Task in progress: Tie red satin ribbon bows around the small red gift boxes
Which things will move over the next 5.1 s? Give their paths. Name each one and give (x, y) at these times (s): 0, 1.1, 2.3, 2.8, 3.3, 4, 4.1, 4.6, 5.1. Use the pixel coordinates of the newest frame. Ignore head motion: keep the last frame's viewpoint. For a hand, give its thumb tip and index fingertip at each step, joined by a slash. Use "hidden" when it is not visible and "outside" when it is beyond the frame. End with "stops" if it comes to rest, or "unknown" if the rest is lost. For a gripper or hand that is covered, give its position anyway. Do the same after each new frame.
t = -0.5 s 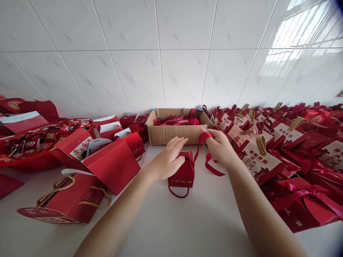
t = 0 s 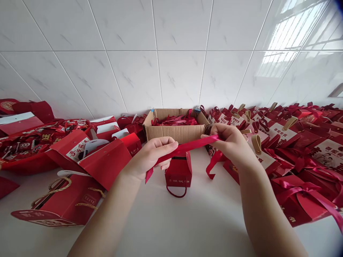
red satin ribbon: (194, 144) (202, 168) (201, 172) (200, 172) (178, 142) (174, 150) (173, 151) (171, 153) (171, 154)
left hand: (179, 144)/(170, 155) (190, 155)/(183, 163) (187, 155)/(188, 160) (184, 157)/(183, 160) (169, 143)/(167, 144) (168, 156)/(167, 149) (168, 156)/(167, 149) (168, 152)/(170, 153) (170, 153)/(166, 159)
right hand: (202, 140)/(219, 142) (189, 153)/(195, 163) (189, 158)/(197, 163) (187, 158)/(193, 163) (182, 143)/(172, 148) (176, 147)/(178, 153) (175, 148)/(176, 155) (172, 152)/(173, 160) (174, 150)/(175, 157)

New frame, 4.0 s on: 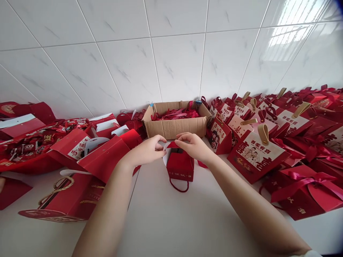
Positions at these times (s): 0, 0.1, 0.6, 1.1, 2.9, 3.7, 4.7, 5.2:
small red gift box with cord handle: (180, 165) (180, 165) (181, 166) (181, 165) (180, 165) (182, 177) (181, 188) (181, 188)
red satin ribbon: (174, 145) (173, 146) (170, 148) (170, 149) (174, 150) (175, 165) (173, 182) (175, 194)
left hand: (168, 151)/(167, 144) (168, 151)/(167, 144) (168, 148)/(171, 148) (170, 149)/(167, 155) unknown
right hand: (175, 141)/(178, 148) (174, 143)/(176, 149) (172, 147)/(173, 155) (174, 145)/(175, 152) (214, 131)/(210, 140) (220, 123)/(217, 132) (204, 112)/(200, 110) (210, 112)/(205, 116)

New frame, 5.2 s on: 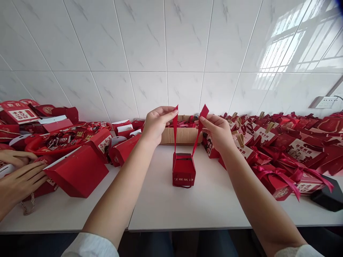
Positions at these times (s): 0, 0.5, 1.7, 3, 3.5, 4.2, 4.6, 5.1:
red satin ribbon: (183, 158) (183, 127) (190, 127) (185, 127) (183, 152) (184, 155) (191, 155) (190, 157)
left hand: (179, 112)/(176, 110) (189, 112)/(187, 110) (187, 131)/(186, 134) (184, 120)/(184, 121) (159, 142)/(156, 145) (163, 157)/(161, 156) (186, 162)/(190, 153) (186, 162)/(188, 156)
right hand: (202, 118)/(200, 120) (186, 120)/(182, 121) (189, 123)/(188, 127) (190, 125)/(183, 125) (210, 151)/(208, 155) (215, 158)/(214, 164) (212, 156)/(211, 162) (210, 156)/(209, 162)

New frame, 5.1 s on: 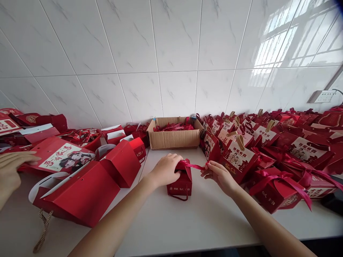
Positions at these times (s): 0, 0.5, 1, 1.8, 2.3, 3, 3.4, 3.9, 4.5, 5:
small red gift box with cord handle: (180, 180) (179, 179) (179, 179) (179, 179) (179, 179) (178, 176) (179, 174) stops
red satin ribbon: (186, 164) (179, 163) (179, 164) (179, 167) (179, 165) stops
left hand: (180, 171)/(183, 164) (163, 157)/(166, 164) (156, 165)/(156, 171) (148, 167)/(142, 172) (158, 166)/(159, 163) (176, 177)/(175, 166) (178, 175)/(177, 167) (178, 174)/(177, 166) (177, 168)/(175, 166) (176, 164)/(175, 165)
right hand: (208, 163)/(207, 170) (209, 164)/(208, 169) (211, 163)/(213, 170) (214, 167)/(222, 176) (214, 162)/(223, 153) (186, 185)/(185, 170) (187, 179)/(184, 168) (188, 178)/(185, 168) (184, 175)/(183, 166) (183, 164)/(183, 163)

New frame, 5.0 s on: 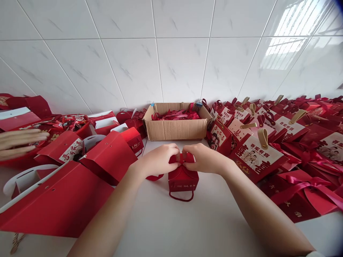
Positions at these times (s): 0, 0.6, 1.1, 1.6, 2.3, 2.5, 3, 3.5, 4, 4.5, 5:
red satin ribbon: (182, 160) (183, 162) (183, 163) (184, 165) (184, 165) (183, 165) (188, 164) (187, 156) (184, 156) stops
left hand: (179, 164)/(177, 165) (177, 158)/(173, 158) (175, 164)/(161, 168) (178, 166)/(169, 165) (174, 167)/(164, 171) (173, 167)/(163, 172) (172, 168)/(167, 161) (179, 167)/(175, 154) (179, 155)/(169, 161) (181, 155)/(177, 162) (179, 156)/(179, 161)
right hand: (188, 163)/(188, 162) (195, 162)/(197, 162) (194, 167)/(206, 165) (195, 167)/(205, 167) (197, 166)/(205, 167) (197, 166)/(204, 168) (201, 167)/(192, 164) (198, 156)/(184, 150) (191, 159)/(188, 156) (184, 164)/(181, 161) (184, 163)/(182, 161)

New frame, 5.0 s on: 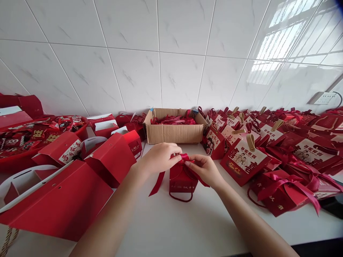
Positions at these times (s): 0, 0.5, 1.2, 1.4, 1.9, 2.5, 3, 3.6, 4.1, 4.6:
left hand: (181, 155)/(181, 161) (189, 158)/(187, 161) (179, 158)/(174, 154) (178, 160)/(173, 154) (176, 160)/(163, 161) (183, 151)/(182, 150) (187, 159)/(184, 156) (188, 161)/(187, 162) (189, 159)/(186, 162) (187, 157)/(188, 161)
right hand: (185, 162)/(182, 161) (186, 161)/(185, 161) (187, 162)/(187, 162) (189, 160)/(186, 160) (188, 160)/(185, 161) (181, 171)/(184, 177) (185, 163)/(181, 166) (188, 160)/(192, 158) (190, 160)/(185, 160) (189, 160)/(187, 163)

